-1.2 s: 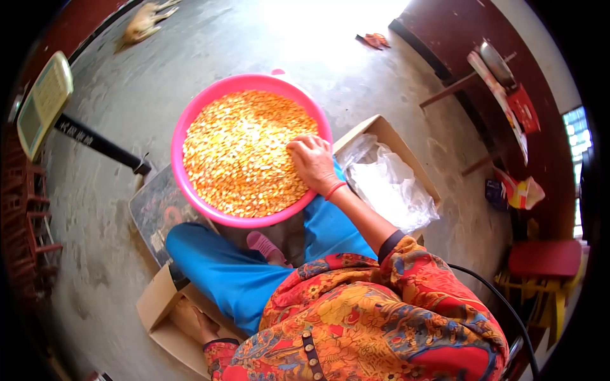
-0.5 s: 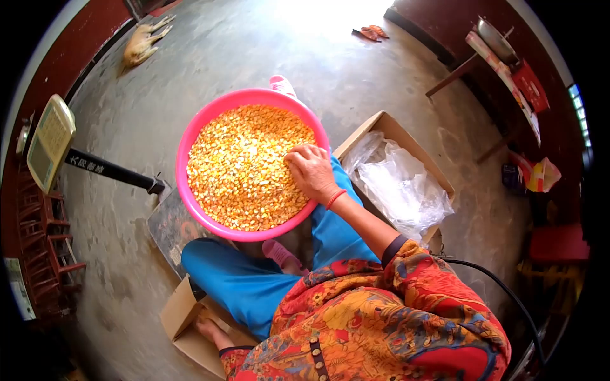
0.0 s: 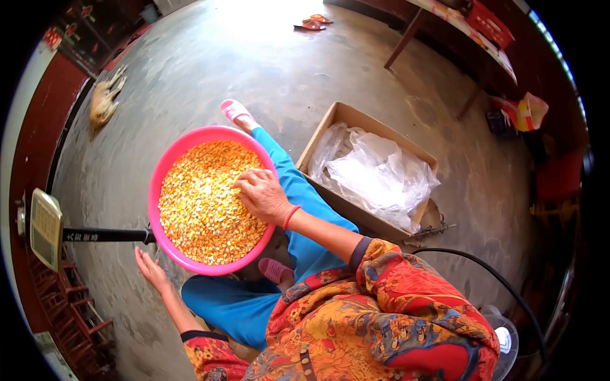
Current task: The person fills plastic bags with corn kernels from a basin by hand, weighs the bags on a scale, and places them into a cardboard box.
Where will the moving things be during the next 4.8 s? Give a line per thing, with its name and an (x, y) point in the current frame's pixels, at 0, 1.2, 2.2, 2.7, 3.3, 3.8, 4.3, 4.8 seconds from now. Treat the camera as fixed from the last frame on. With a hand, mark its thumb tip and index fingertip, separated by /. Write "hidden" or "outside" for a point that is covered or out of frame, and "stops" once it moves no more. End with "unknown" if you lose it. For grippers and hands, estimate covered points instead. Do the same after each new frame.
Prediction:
clear empty plastic bag: hidden hidden (364, 154) (195, 199) (197, 229) (212, 246) (224, 251) (176, 239)
left hand: (142, 254)/(137, 248) (158, 229)/(150, 223) (162, 234)/(150, 229) (167, 253)/(169, 224) (159, 270)/(159, 259) (181, 265)/(181, 256) (212, 265)/(195, 255) (182, 273)/(177, 265)
right hand: (243, 195)/(238, 187) (255, 193)/(249, 189) (374, 143)/(369, 146) (190, 228)/(182, 223) (225, 217)/(216, 202) (212, 251)/(192, 249) (197, 234)/(189, 232) (197, 261)/(189, 254)

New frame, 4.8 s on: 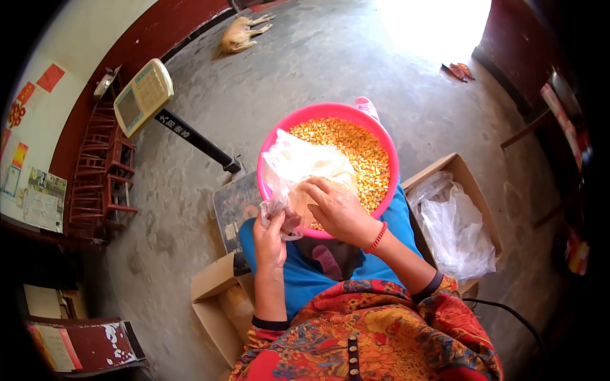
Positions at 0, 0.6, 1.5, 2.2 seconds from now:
clear empty plastic bag: (301, 179) (303, 215) (283, 212) (226, 213)
left hand: (282, 210)/(281, 201) (295, 223)/(299, 222) (241, 210)/(242, 204) (199, 231)/(206, 228)
right hand: (312, 208)/(307, 197) (311, 215)/(299, 199) (299, 233)/(295, 226) (275, 178)/(268, 178)

